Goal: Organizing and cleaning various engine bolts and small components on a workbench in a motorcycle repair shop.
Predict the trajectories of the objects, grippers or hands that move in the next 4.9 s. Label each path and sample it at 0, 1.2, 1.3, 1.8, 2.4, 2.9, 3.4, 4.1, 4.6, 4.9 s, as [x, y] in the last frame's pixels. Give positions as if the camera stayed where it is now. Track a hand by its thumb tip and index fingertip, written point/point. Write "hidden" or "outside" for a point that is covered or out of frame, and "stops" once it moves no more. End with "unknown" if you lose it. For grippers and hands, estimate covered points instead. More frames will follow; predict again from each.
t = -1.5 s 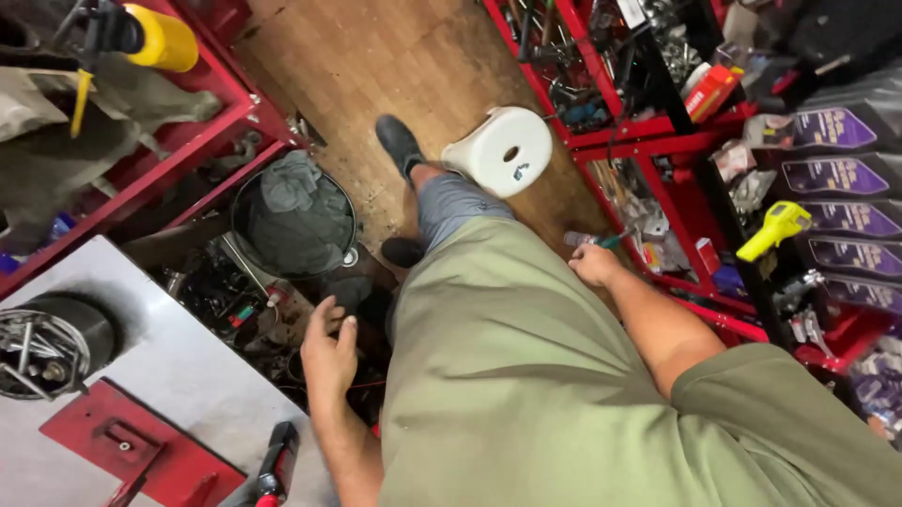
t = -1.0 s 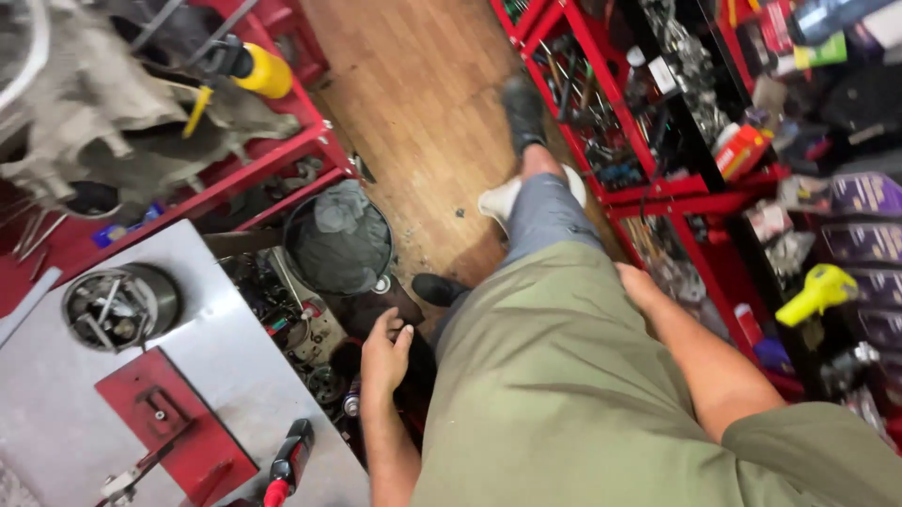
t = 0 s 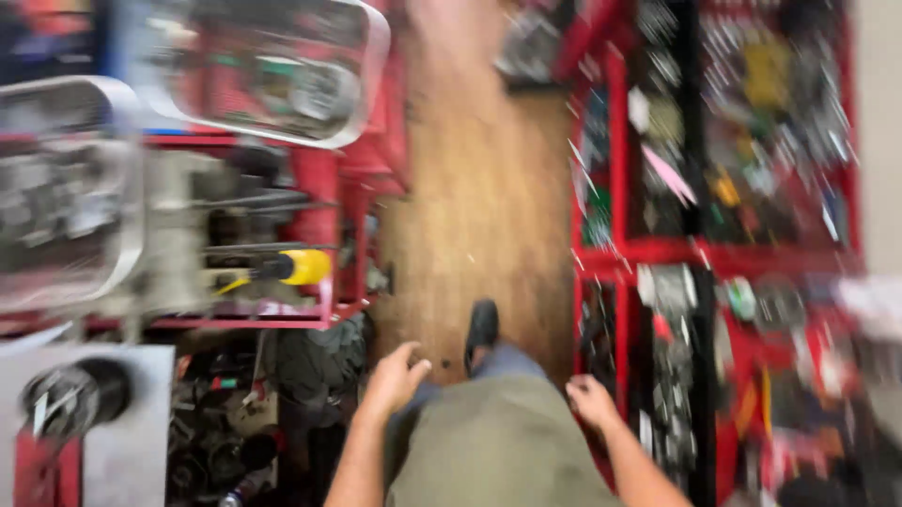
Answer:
left hand: [428, 365]/[418, 346] [319, 495]/[321, 494] outside outside/[357, 506] outside [296, 477]/[302, 479] [332, 432]/[332, 434] [343, 426]/[343, 428] [341, 413]/[341, 415] [352, 421]/[350, 425]

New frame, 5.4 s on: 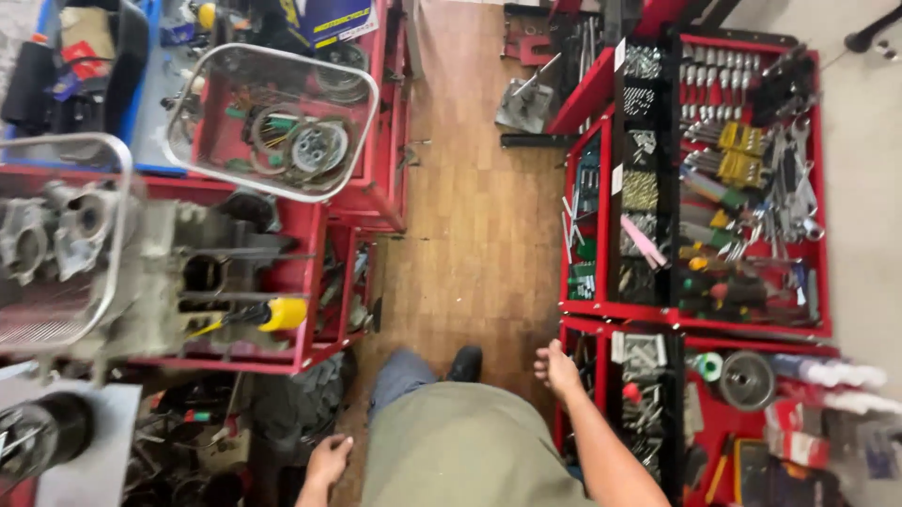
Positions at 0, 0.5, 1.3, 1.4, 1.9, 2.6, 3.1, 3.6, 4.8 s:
left hand: [354, 433]/[348, 435] [405, 384]/[403, 396] [452, 253]/[464, 262] [474, 232]/[476, 246] [540, 216]/[544, 232] [493, 349]/[493, 352] [510, 379]/[512, 369] [430, 482]/[447, 479] outside
right hand: [555, 339]/[534, 352] [560, 261]/[544, 281] [539, 64]/[537, 96] [530, 33]/[532, 64] [482, 23]/[492, 24] [405, 166]/[424, 171] [384, 255]/[392, 254] [384, 276]/[381, 279] [418, 386]/[429, 369]

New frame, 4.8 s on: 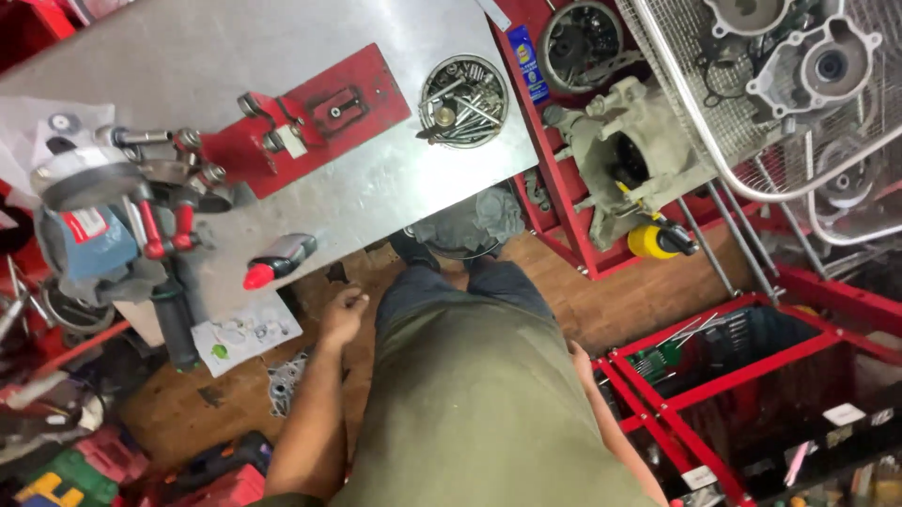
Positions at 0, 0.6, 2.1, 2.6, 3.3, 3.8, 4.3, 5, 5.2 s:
left hand: [369, 296]/[360, 291] [389, 313]/[376, 310] [466, 114]/[460, 97] [432, 250]/[435, 243] [417, 184]/[413, 178] [429, 115]/[435, 130] [427, 111]/[434, 126] [419, 106]/[422, 121] [413, 103]/[416, 119]
right hand: [559, 340]/[568, 334] [571, 294]/[576, 292] [567, 297]/[571, 298] [568, 295]/[572, 297] [568, 281]/[570, 290] [562, 302]/[566, 304] stops

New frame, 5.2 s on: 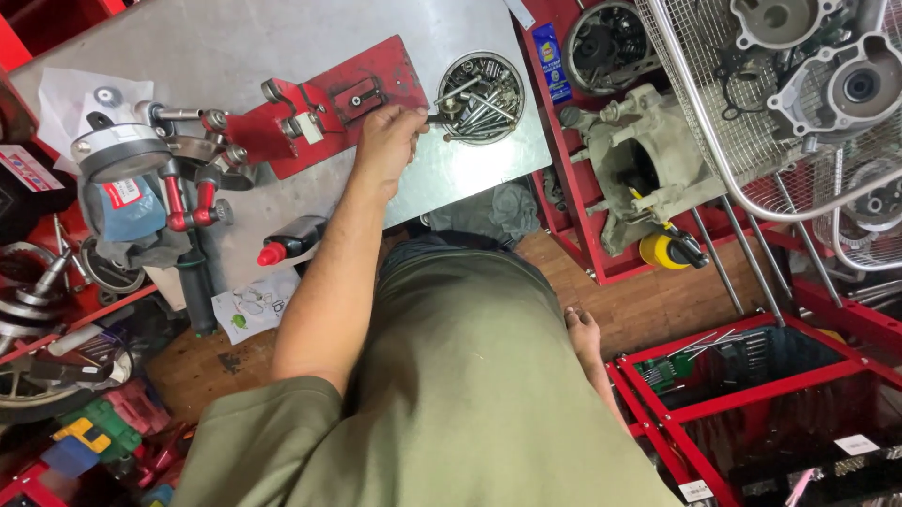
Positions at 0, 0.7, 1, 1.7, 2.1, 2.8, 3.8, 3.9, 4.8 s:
long steel bolt: hidden hidden [459, 78] [400, 137] [380, 143] stops
long steel bolt: hidden hidden hidden hidden hidden [504, 92] hidden hidden [409, 160]
left hand: [424, 110]/[426, 126] [423, 105]/[421, 97] [441, 86]/[437, 108] [394, 151]/[395, 151] [384, 169]/[374, 166] [384, 176]/[371, 161] [447, 139]/[439, 117] [461, 130]/[453, 111] [386, 146]/[392, 129]
right hand: [567, 305]/[570, 308] [569, 298]/[571, 303] [566, 281]/[566, 287] [557, 275]/[561, 273] [534, 160]/[546, 147] [528, 103]/[533, 99] [523, 117]/[524, 109] [518, 121]/[521, 109] [426, 158]/[426, 136]

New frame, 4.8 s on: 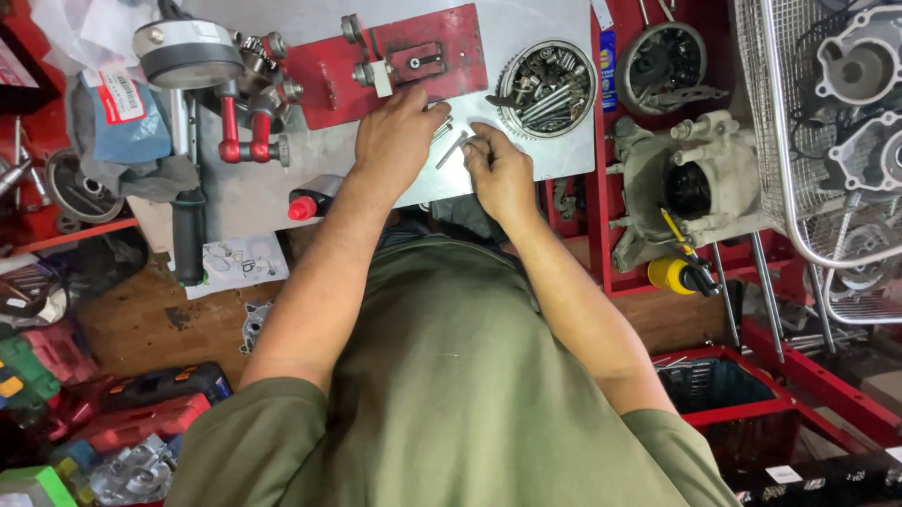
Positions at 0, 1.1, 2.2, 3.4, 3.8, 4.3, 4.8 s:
left hand: [431, 130]/[440, 113] [538, 112]/[540, 109] [543, 115]/[534, 121] [411, 151]/[407, 141] [422, 154]/[402, 127] [401, 207]/[411, 183] [391, 200]/[403, 193]
right hand: [473, 151]/[476, 128] [577, 129]/[582, 114] [591, 132]/[600, 111] [586, 120]/[579, 91] [583, 118]/[588, 92] [586, 116]/[584, 98] [599, 116]/[591, 98]

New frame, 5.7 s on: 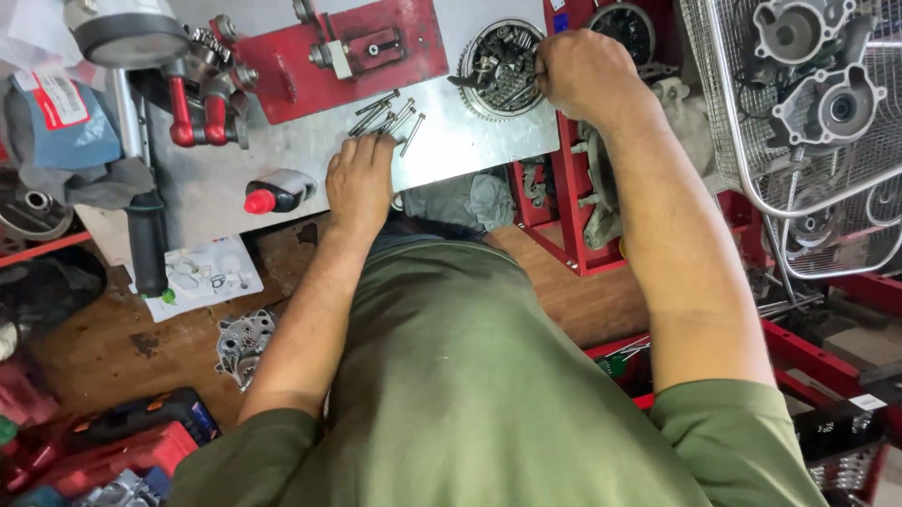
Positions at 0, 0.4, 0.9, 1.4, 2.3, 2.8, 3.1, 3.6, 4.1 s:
long steel bolt: [521, 93] [520, 94] [520, 97] [520, 97] [599, 108] [561, 188] [508, 172] [421, 145] [438, 137]
left hand: [382, 158]/[390, 144] [390, 151]/[393, 132] [406, 151]/[406, 127] [436, 141]/[439, 117] [528, 95]/[528, 97] [531, 88]/[523, 95] [469, 133]/[463, 131] [245, 294]/[242, 291] [27, 279]/[32, 276]
right hand: [546, 80]/[550, 76] [545, 85]/[549, 85] [542, 91]/[545, 83] [556, 98]/[544, 79] [616, 125]/[634, 123] [583, 195]/[592, 192] [531, 181]/[539, 176] [435, 135]/[440, 122] [448, 130]/[458, 121]

